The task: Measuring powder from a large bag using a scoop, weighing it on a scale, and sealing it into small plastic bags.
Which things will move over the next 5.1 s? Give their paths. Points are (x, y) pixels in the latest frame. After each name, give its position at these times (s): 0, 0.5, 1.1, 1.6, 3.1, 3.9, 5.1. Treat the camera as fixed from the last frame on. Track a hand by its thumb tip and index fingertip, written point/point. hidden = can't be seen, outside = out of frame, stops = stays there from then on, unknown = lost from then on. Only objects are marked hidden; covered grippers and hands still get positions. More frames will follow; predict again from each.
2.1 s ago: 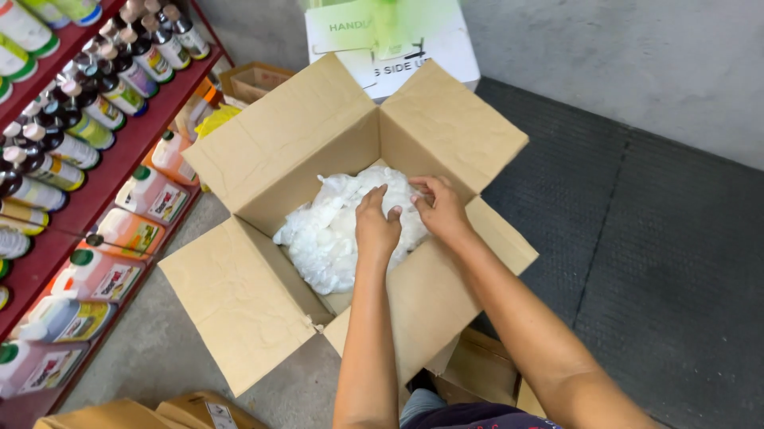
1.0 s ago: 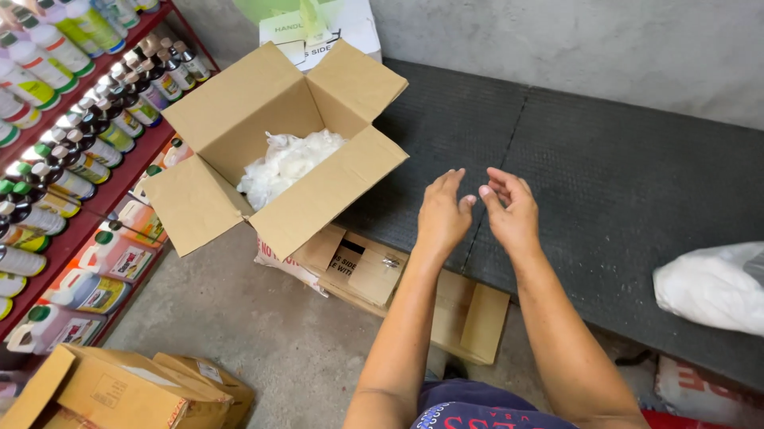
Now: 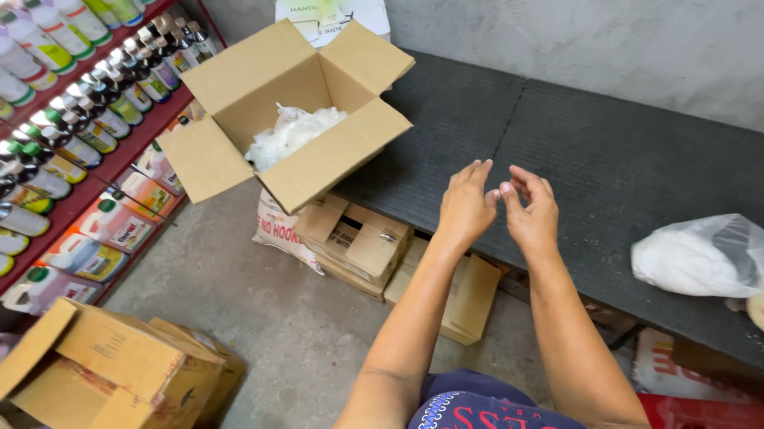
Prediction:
thin translucent plastic bag: hidden hidden hidden hidden (750, 239) (684, 221) (717, 226)
filled white plastic bag: (695, 259) (695, 259) (695, 259) (707, 293) outside (650, 291) (683, 292)
left hand: (497, 192)/(488, 160) (671, 257)/(670, 219) outside (722, 304)/(722, 275) (703, 240)/(699, 232) (665, 213)/(669, 212) (663, 215)/(664, 212)
right hand: (504, 185)/(511, 167) (692, 254)/(701, 234) outside outside outside (651, 305)/(637, 294) (758, 207)/(750, 199)

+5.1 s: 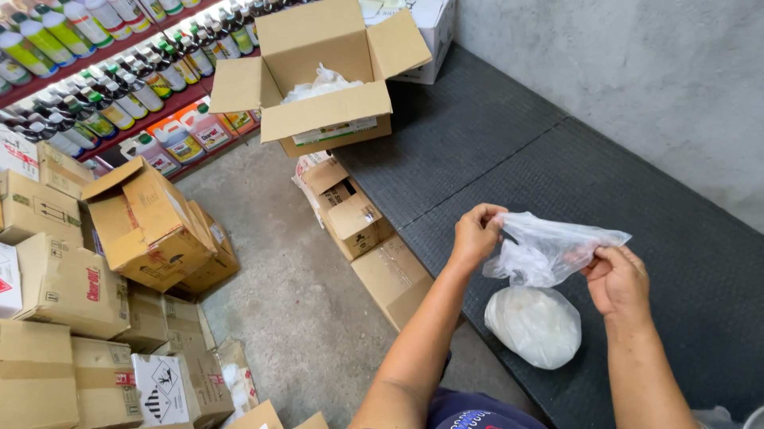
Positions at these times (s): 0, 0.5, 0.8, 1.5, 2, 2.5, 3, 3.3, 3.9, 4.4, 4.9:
thin translucent plastic bag: (549, 248) (558, 255) (573, 257) (582, 263) (640, 312) outside outside outside outside outside outside
left hand: (502, 216)/(505, 215) (515, 214)/(517, 224) (531, 210)/(534, 221) (574, 263)/(571, 258) (628, 283)/(637, 285) outside outside outside outside outside outside
right hand: (602, 249)/(595, 237) (634, 259)/(626, 262) (661, 264)/(655, 260) (600, 272)/(607, 272) (694, 364)/(683, 348) outside outside outside outside outside outside

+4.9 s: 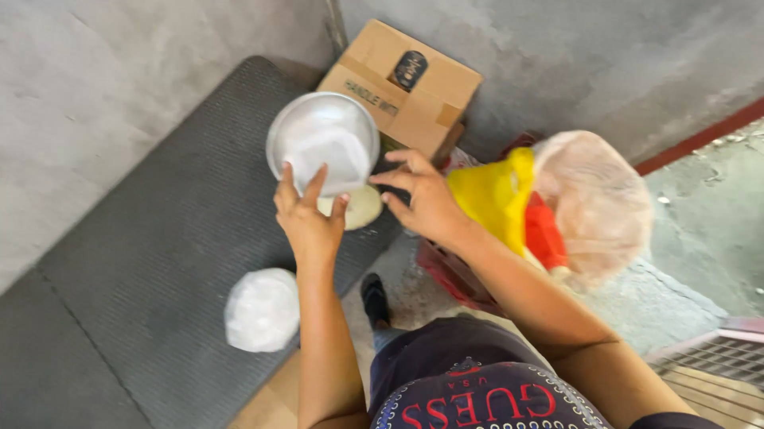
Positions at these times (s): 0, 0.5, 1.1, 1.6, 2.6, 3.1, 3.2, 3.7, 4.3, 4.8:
red plastic scoop: (543, 232) (543, 232) (531, 208) (526, 207) (528, 210) (544, 200) (545, 201) (539, 204) (542, 211) (568, 202)
large yellow and white powder sack: (555, 209) (536, 204) (540, 194) (514, 180) (521, 182) (537, 182) (529, 177) (532, 171) (527, 188) (549, 184)
left hand: (350, 202)/(328, 170) (501, 242)/(483, 219) (520, 235)/(503, 237) (509, 230)/(498, 232) (516, 232)/(507, 233) (552, 247)/(507, 273) (543, 247)/(517, 266) (539, 233)/(530, 240) (525, 260)/(516, 269) (544, 248)/(537, 259)
right hand: (387, 199)/(374, 179) (542, 234)/(546, 217) (539, 206)/(535, 189) (532, 202)/(515, 187) (535, 196)/(525, 192) (540, 188)/(535, 186) (543, 184)/(537, 182) (543, 196)/(529, 187) (552, 200)/(545, 191) (581, 191)/(570, 182)

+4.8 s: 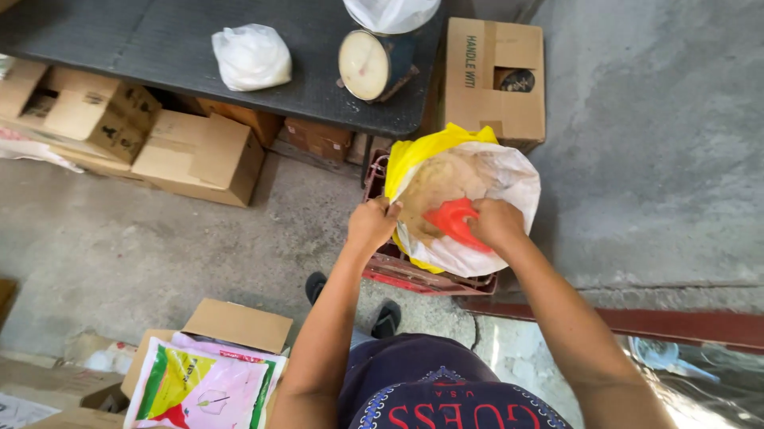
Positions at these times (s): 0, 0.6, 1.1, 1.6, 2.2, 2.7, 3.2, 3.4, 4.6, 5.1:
thin translucent plastic bag: (389, 12) (389, 12) (389, 12) (389, 12) (389, 12) (389, 12) (389, 12) (389, 12) outside (361, 6)
red plastic scoop: (455, 220) (466, 200) (459, 204) (451, 200) (447, 201) (475, 206) (391, 86) (353, 12) outside outside
large yellow and white powder sack: (463, 203) (464, 201) (466, 202) (464, 203) (459, 204) (424, 205) stops
left hand: (400, 204)/(389, 212) (400, 204)/(391, 214) (414, 206)/(407, 173) (410, 206)/(413, 178) (400, 194)/(404, 168) (347, 123)/(357, 97) (314, 54)/(319, 31) outside outside outside
right hand: (468, 221)/(473, 212) (480, 208)/(485, 197) (470, 214)/(477, 207) (461, 210)/(470, 202) (458, 211)/(467, 203) (480, 228)/(494, 232) (399, 104)/(416, 103) (363, 25)/(379, 23) outside outside

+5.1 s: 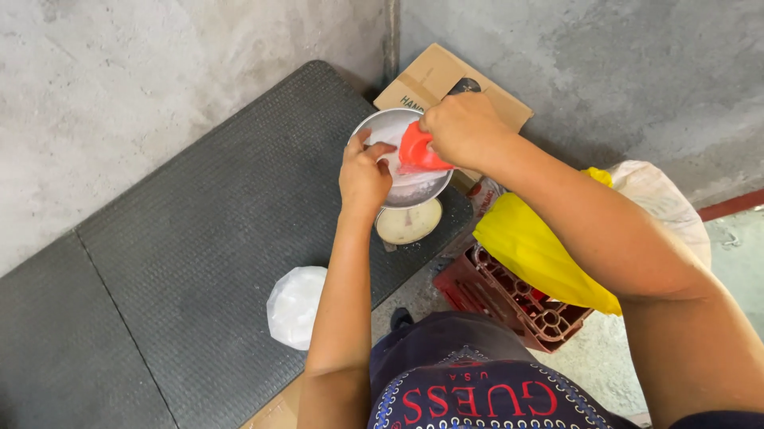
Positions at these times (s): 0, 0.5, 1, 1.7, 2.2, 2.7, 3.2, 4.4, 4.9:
thin translucent plastic bag: (400, 164) (399, 162) (396, 162) (421, 158) stops
red plastic scoop: (419, 149) (423, 149) (419, 149) (548, 167) (705, 233) (630, 251) (609, 242) (613, 245) (752, 231)
left hand: (382, 163)/(391, 145) (380, 167)/(385, 146) (385, 161)/(382, 159) (405, 157)/(409, 145) (592, 216)/(599, 192) (594, 253)/(614, 214) (597, 247)/(606, 212) (596, 247)/(606, 212) (586, 226)/(595, 194)
right hand: (440, 145)/(432, 136) (446, 141)/(439, 138) (441, 144)/(445, 144) (579, 178)/(587, 178) (732, 257)/(736, 263) (637, 268)/(648, 265) (621, 258)/(625, 245) (628, 259)/(629, 253) outside

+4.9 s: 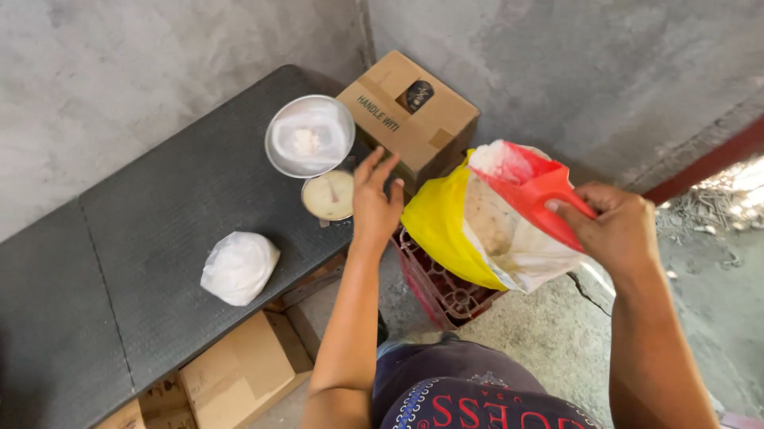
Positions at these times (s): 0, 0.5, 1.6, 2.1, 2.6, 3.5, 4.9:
thin translucent plastic bag: (307, 139) (302, 142) (292, 135) (302, 139) stops
red plastic scoop: (532, 192) (352, 150) (305, 134) (462, 176) (494, 224) (462, 198) (531, 209)
large yellow and white powder sack: (495, 224) (495, 224) (495, 224) (495, 224) (495, 224) (493, 207) (490, 214)
left hand: (398, 184)/(398, 155) (290, 157)/(287, 135) (286, 154)/(282, 127) (354, 155)/(357, 139) (446, 209)/(460, 175) (428, 199)/(444, 173) (379, 182)/(373, 152)
right hand: (554, 205)/(569, 201) (368, 151)/(384, 151) (318, 143)/(324, 133) (483, 192)/(493, 200) (510, 239)/(522, 237) (469, 211)/(478, 204) (551, 223)/(567, 218)

